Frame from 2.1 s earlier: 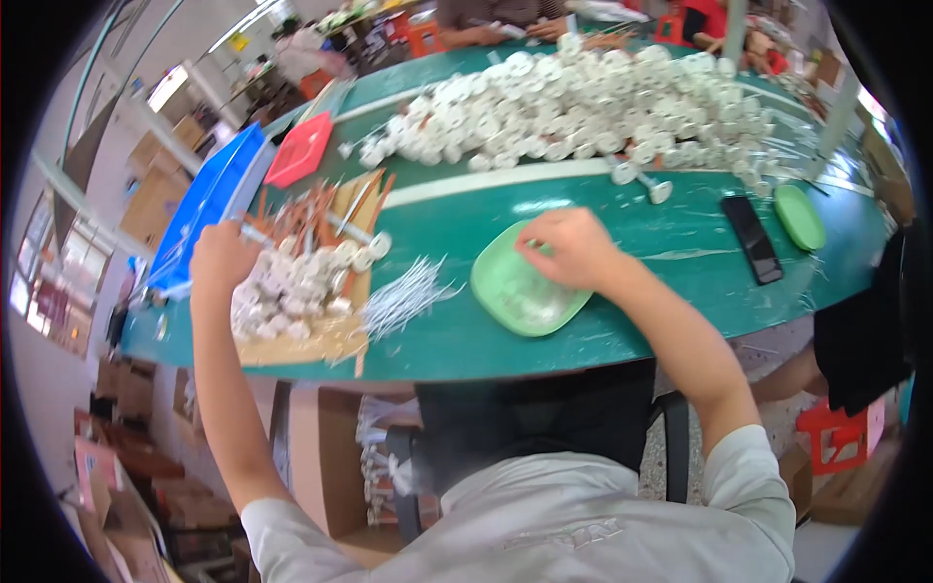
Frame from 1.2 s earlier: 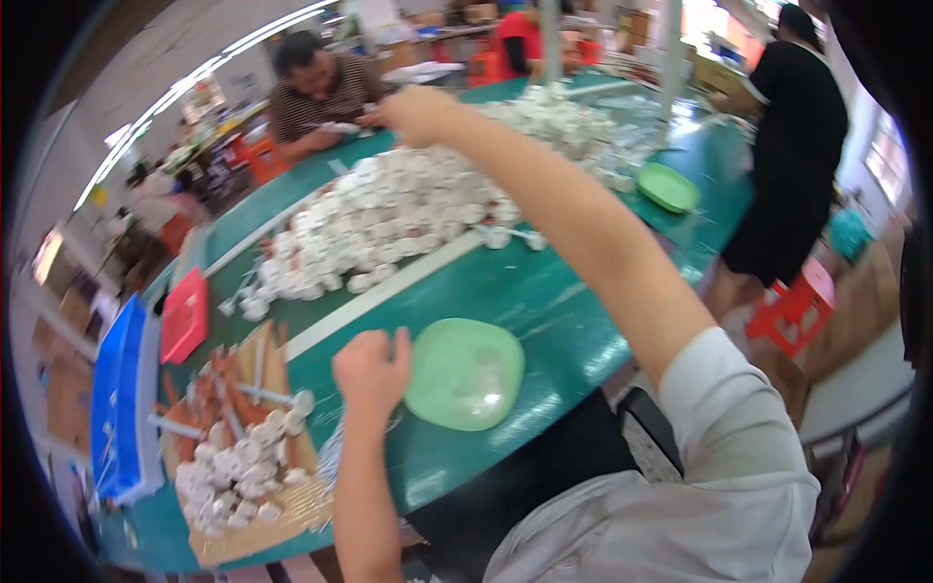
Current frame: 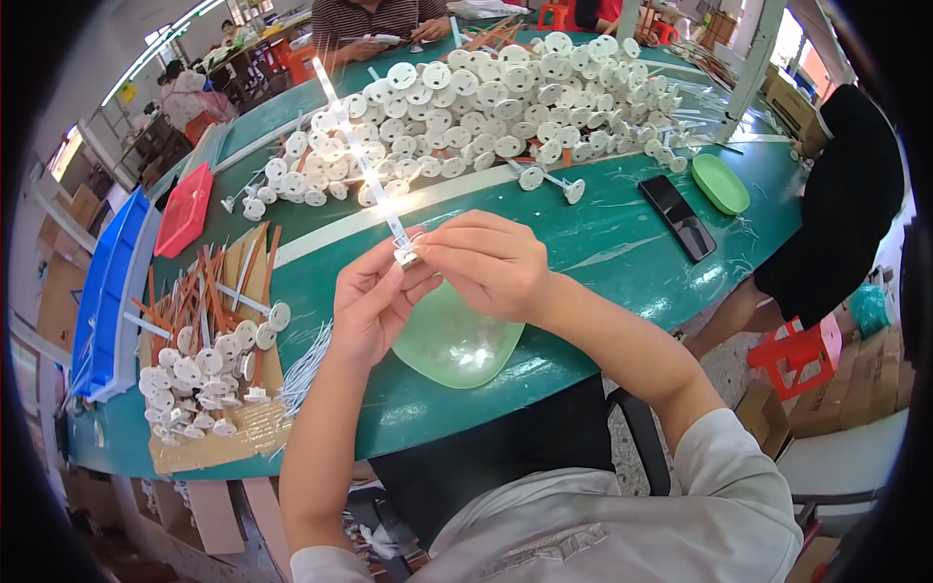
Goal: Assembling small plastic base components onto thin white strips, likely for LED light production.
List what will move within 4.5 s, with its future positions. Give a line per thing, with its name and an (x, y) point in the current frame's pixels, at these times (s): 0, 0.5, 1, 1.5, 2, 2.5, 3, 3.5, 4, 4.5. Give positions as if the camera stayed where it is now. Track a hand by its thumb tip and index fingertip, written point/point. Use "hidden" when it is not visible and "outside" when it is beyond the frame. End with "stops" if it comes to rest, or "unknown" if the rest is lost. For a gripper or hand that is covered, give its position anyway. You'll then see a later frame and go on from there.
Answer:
LED strip with round white base: (370, 175) (310, 172) (326, 181) (333, 222) (339, 227) (348, 228) (331, 229) (336, 229) (335, 261) (347, 244)
left hand: (400, 267)/(418, 228) (406, 269)/(401, 218) (403, 267)/(385, 209) (375, 252)/(372, 216) (370, 249)/(368, 211) (368, 250)/(370, 211) (364, 248)/(364, 203) (353, 243)/(366, 203) (376, 267)/(379, 212) (401, 269)/(401, 222)
right hand: (439, 258)/(431, 249) (435, 288)/(432, 273) (451, 353)/(445, 347) (423, 272)/(418, 267) (428, 266)/(421, 253) (428, 253)/(423, 249) (439, 251)/(431, 240) (451, 228)/(446, 223) (424, 262)/(426, 251) (421, 276)/(421, 267)

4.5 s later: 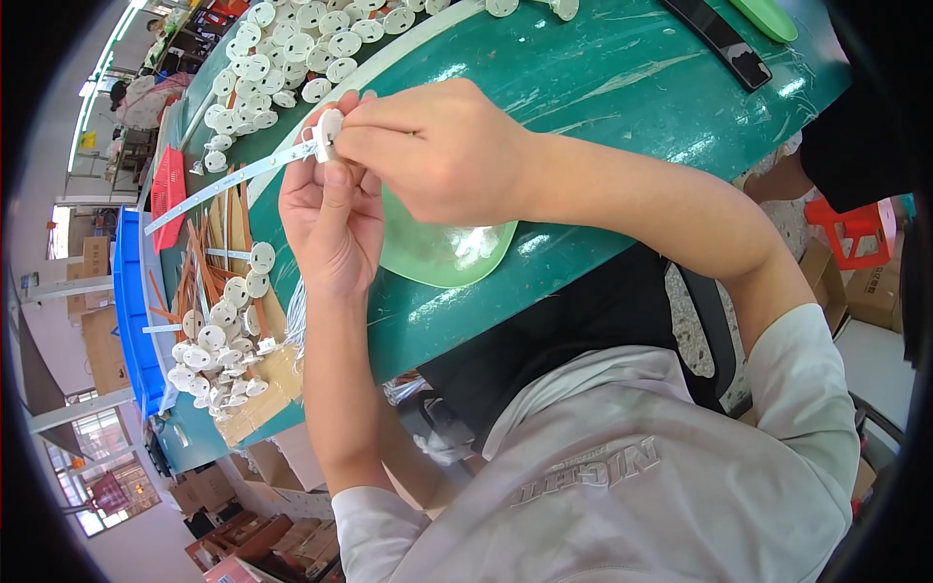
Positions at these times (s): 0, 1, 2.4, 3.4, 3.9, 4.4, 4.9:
LED strip with round white base: (262, 166) (236, 180) (192, 317) (166, 334) stops
LED strip with white base and looped wires: hidden hidden hidden (292, 4) (256, 133) (274, 143) (343, 155)
left hand: (333, 165)/(325, 107) (334, 161)/(326, 111) (176, 297)/(172, 304) (307, 133)/(342, 118) (334, 188)/(365, 141) (326, 197)/(350, 143) (336, 211)/(354, 154)
right hand: (362, 163)/(353, 153) (359, 152)/(342, 139) (400, 190)/(392, 188) (319, 25)/outside (374, 165)/(341, 166) (368, 162)/(330, 167) (368, 175)/(367, 166)

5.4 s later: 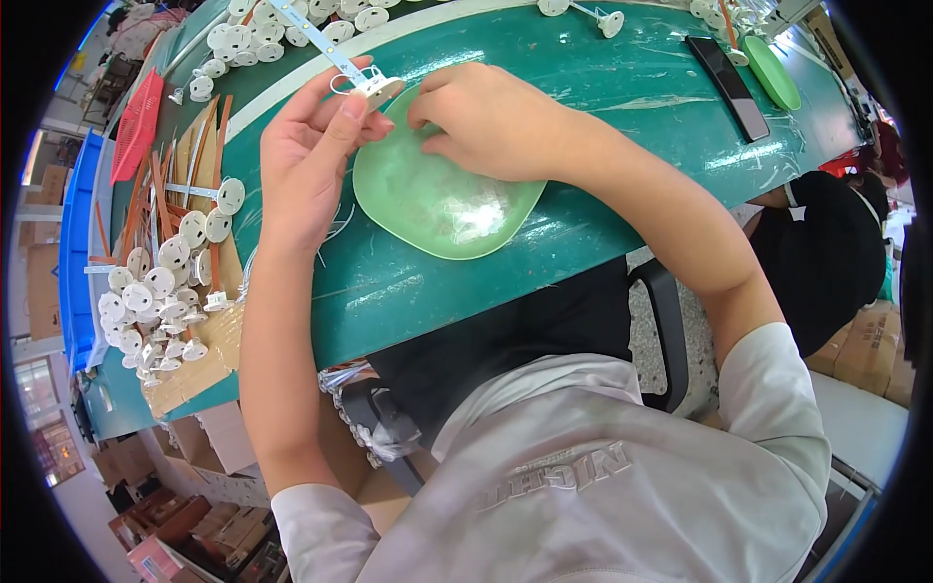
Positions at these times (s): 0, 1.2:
LED strip with white base and looped wires: (332, 55) (269, 120)
left hand: (357, 92)/(367, 61) (324, 128)/(324, 58)
right hand: (440, 142)/(428, 123) (393, 118)/(392, 104)

